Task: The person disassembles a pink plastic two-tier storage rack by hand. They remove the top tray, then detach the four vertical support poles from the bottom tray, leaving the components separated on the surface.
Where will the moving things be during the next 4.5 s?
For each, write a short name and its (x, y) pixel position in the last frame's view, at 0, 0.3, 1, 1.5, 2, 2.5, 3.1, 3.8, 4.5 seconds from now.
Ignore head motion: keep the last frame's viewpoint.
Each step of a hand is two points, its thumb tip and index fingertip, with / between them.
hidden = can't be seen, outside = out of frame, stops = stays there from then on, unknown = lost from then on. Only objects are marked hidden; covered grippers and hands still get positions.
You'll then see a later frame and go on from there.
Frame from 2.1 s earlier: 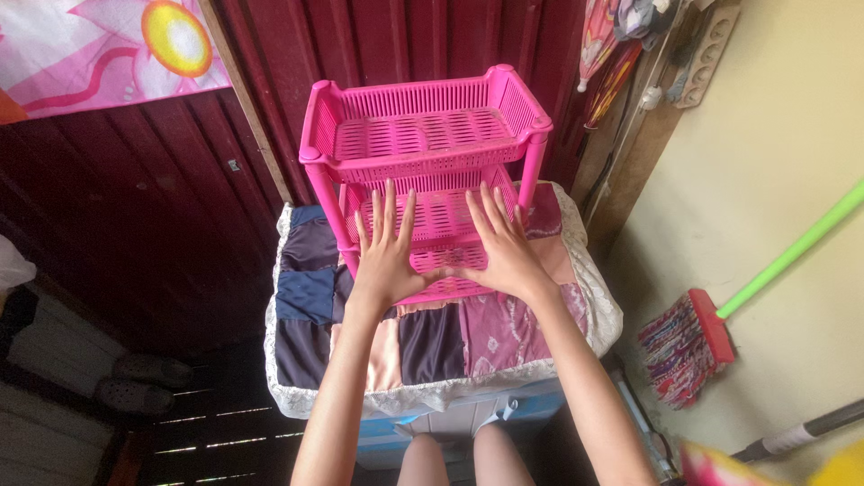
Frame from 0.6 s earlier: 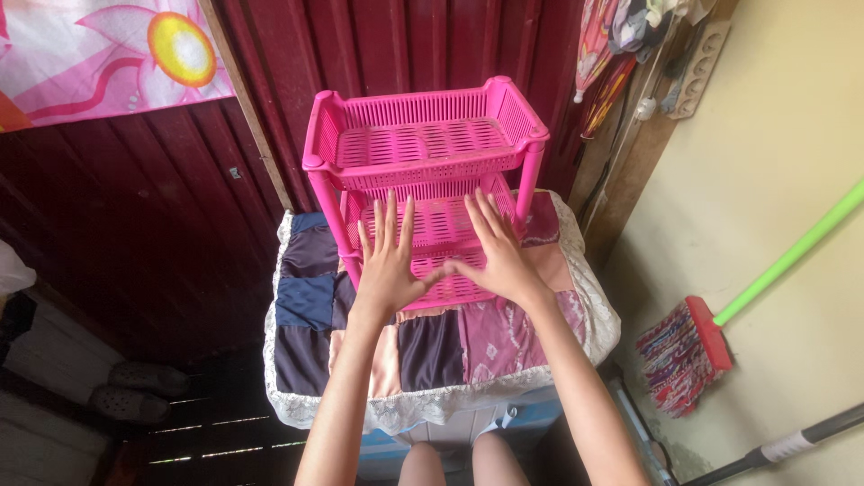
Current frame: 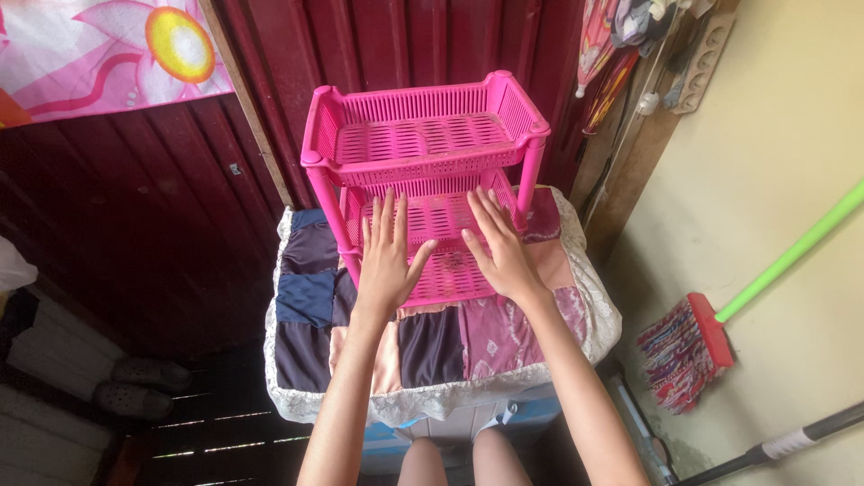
left hand: (436, 242)/(398, 194) (435, 242)/(398, 195) (445, 223)/(437, 202) (530, 157)/(555, 128) (537, 150)/(542, 145) (542, 154)/(549, 140) (535, 134)/(548, 119) (531, 125)/(546, 91) (323, 180)/(325, 177)
right hand: (464, 233)/(470, 193) (464, 233)/(468, 193) (530, 180)/(540, 175) (529, 164)/(543, 148) (521, 157)/(541, 146) (522, 154)/(544, 137) (526, 145)/(538, 125) (532, 128)/(557, 89) (417, 167)/(393, 131)

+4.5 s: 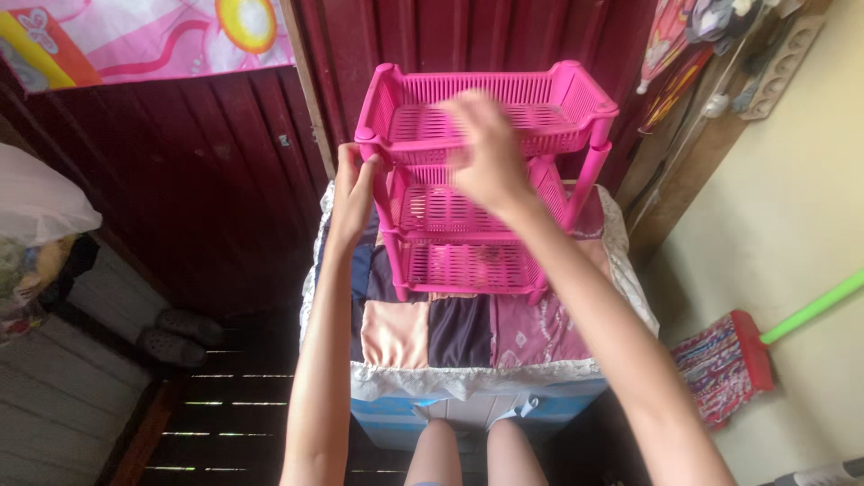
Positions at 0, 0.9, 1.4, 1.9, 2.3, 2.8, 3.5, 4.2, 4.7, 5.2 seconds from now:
left hand: (369, 156)/(371, 154) (372, 148)/(361, 130) (375, 143)/(364, 131) (357, 158)/(366, 139) (369, 121)/(367, 99) (381, 103)/(380, 82) (384, 102)/(394, 93) (377, 92)/(385, 77) (377, 94)/(387, 81) (340, 37)/(351, 60)
right hand: (464, 149)/(444, 110) (352, 128)/(361, 108) (353, 121)/(368, 105) (353, 120)/(368, 106) (358, 135)/(376, 127) (373, 65)/(385, 45) (365, 79)/(387, 79) (362, 72)/(380, 76) (391, 89)/(418, 88) (608, 89)/(605, 77)

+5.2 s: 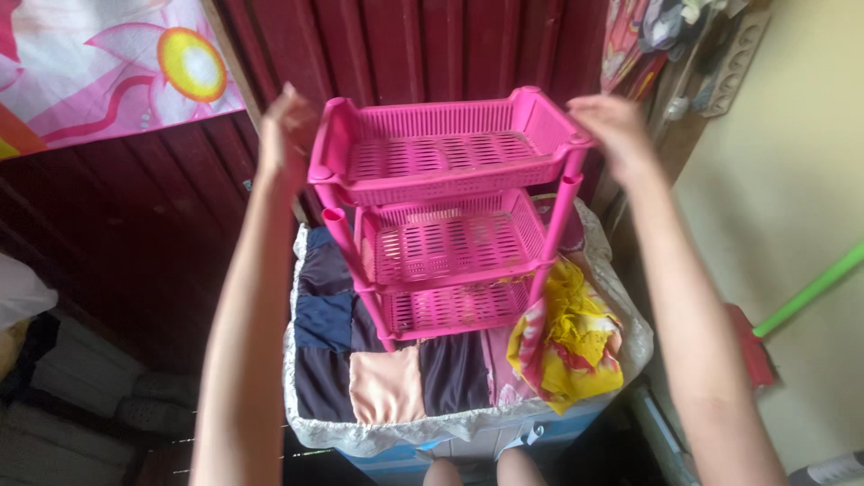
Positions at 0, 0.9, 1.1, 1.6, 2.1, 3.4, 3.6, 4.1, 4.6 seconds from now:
pink plastic tray with corner caps: (443, 149) (424, 162) (426, 167) (425, 167) (433, 158) (535, 54) (621, 79) (599, 219) (556, 266)
pink slotted tray with four poles: (450, 243) (450, 243) (450, 243) (450, 243) (450, 243) (450, 243) (444, 238) (425, 242) (414, 245)
pink slotted tray with four poles: (454, 308) (454, 308) (454, 308) (454, 308) (454, 308) (454, 308) (447, 301) (434, 303) (423, 305)
left hand: (289, 82)/(303, 104) (552, 98)/(521, 75) (551, 112)/(511, 77) (557, 103)/(520, 76) (569, 72)/(537, 54) (362, 248)/(313, 243) (366, 258)/(354, 254) (337, 263)/(328, 269) (330, 270)/(322, 275)
right hand: (572, 110)/(567, 98) (535, 194)/(533, 185) (547, 185)/(535, 184) (549, 183)/(536, 181) (550, 168)/(535, 168) (675, 58)/(653, 57) (733, 120)/(701, 112) (616, 279)/(653, 271) (553, 313)/(595, 313)

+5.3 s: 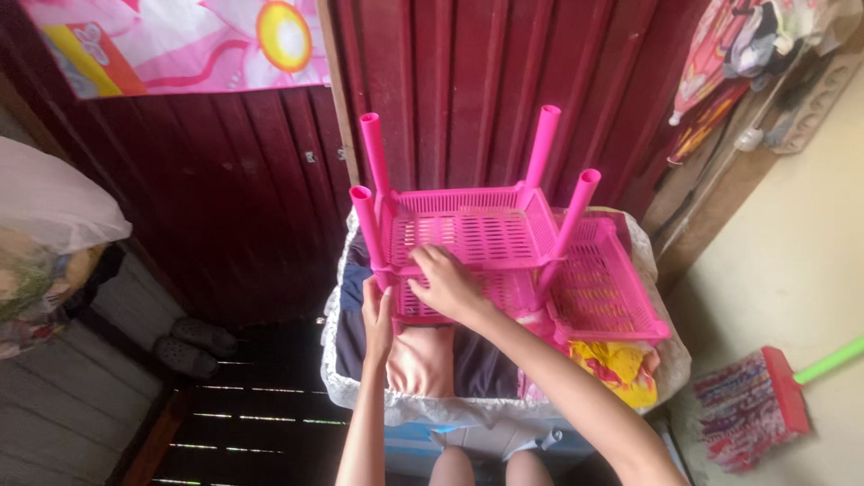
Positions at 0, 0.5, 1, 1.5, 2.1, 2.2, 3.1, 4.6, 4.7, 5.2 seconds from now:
pink slotted tray with four poles: (479, 294) (479, 293) (468, 294) (471, 293) (456, 295) (456, 295) (472, 292) (469, 291) (468, 293) (456, 305)
left hand: (391, 287)/(388, 274) (387, 277)/(386, 267) (384, 270)/(379, 258) (387, 265)/(391, 273) (515, 309)/(502, 297) (538, 306)/(519, 284) (569, 279)/(572, 267) (551, 274)/(563, 274) (556, 284)/(564, 279) (523, 259)/(513, 240)
right hand: (411, 279)/(411, 255) (401, 280)/(393, 260) (363, 236)/(358, 222) (365, 230)/(361, 218) (442, 257)/(450, 236) (518, 261)/(531, 255) (564, 240)/(573, 233) (555, 233)/(565, 227) (558, 239)/(570, 219) (558, 263)/(566, 241)

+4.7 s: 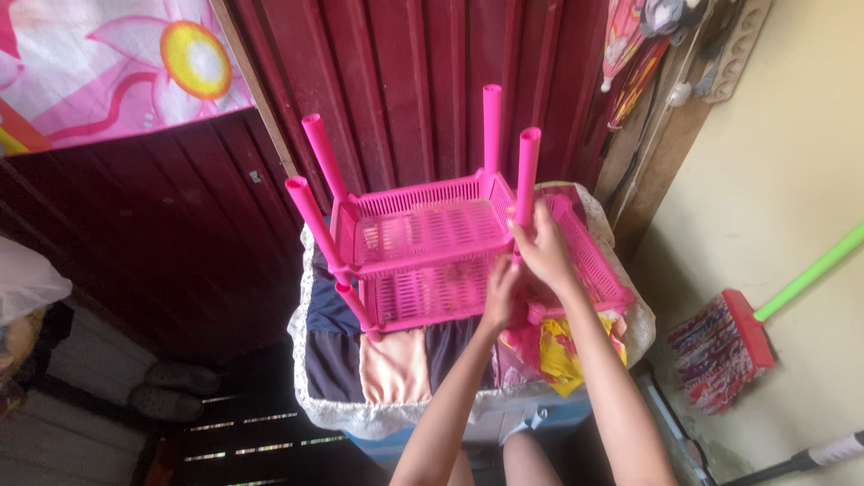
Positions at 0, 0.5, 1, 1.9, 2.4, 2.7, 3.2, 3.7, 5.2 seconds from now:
pink slotted tray with four poles: (429, 292) (424, 303) (427, 304) (421, 307) (419, 305) (419, 304) (428, 299) (430, 311) (415, 307)
left hand: (517, 266)/(525, 260) (485, 246)/(473, 228) (486, 220)/(477, 203) (489, 233)/(480, 217) (487, 238)/(481, 220) (479, 264)/(475, 242) (363, 338)/(378, 339) (329, 240)/(331, 235) (343, 233)/(350, 230)
right hand: (510, 222)/(519, 200) (513, 247)/(518, 223) (518, 261)/(523, 229) (475, 178)/(483, 177) (475, 177)/(480, 179) (475, 177)/(478, 179) (566, 145)/(564, 133) (365, 213)/(365, 199) (323, 205)/(327, 203)

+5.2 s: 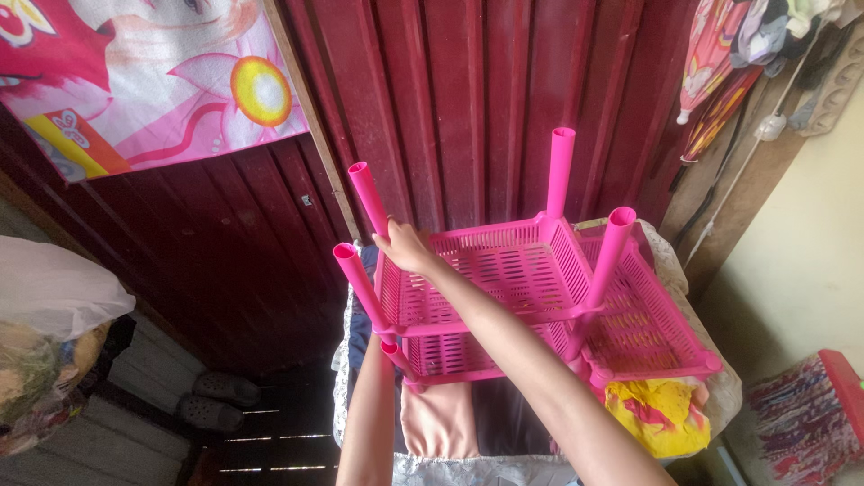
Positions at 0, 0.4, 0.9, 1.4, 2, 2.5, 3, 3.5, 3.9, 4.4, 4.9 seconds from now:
pink slotted tray with four poles: (482, 277) (477, 261) (532, 250) (656, 248) (688, 276) (689, 267) (659, 283) (642, 302) (642, 296) (640, 297) (665, 288)
pink slotted tray with four poles: (473, 354) (477, 352) (491, 337) stops
left hand: (397, 266)/(403, 263) (395, 261)/(403, 259) (345, 268)/(355, 266) (420, 310)/(408, 304) (593, 327)/(572, 294) (683, 339)/(613, 291) (671, 378)/(609, 323) (615, 354)/(596, 331) (617, 354)/(597, 330) (619, 351)/(597, 334) (642, 348)/(597, 314)
right hand: (378, 237)/(382, 234) (355, 205)/(359, 191) (394, 195)/(399, 201) (536, 255)/(530, 258) (578, 330)/(538, 315) (819, 315)/(835, 285) (762, 321)/(775, 309) (728, 334)/(786, 324) (600, 308)/(607, 307) (594, 309)/(598, 315) (623, 305)/(622, 310)

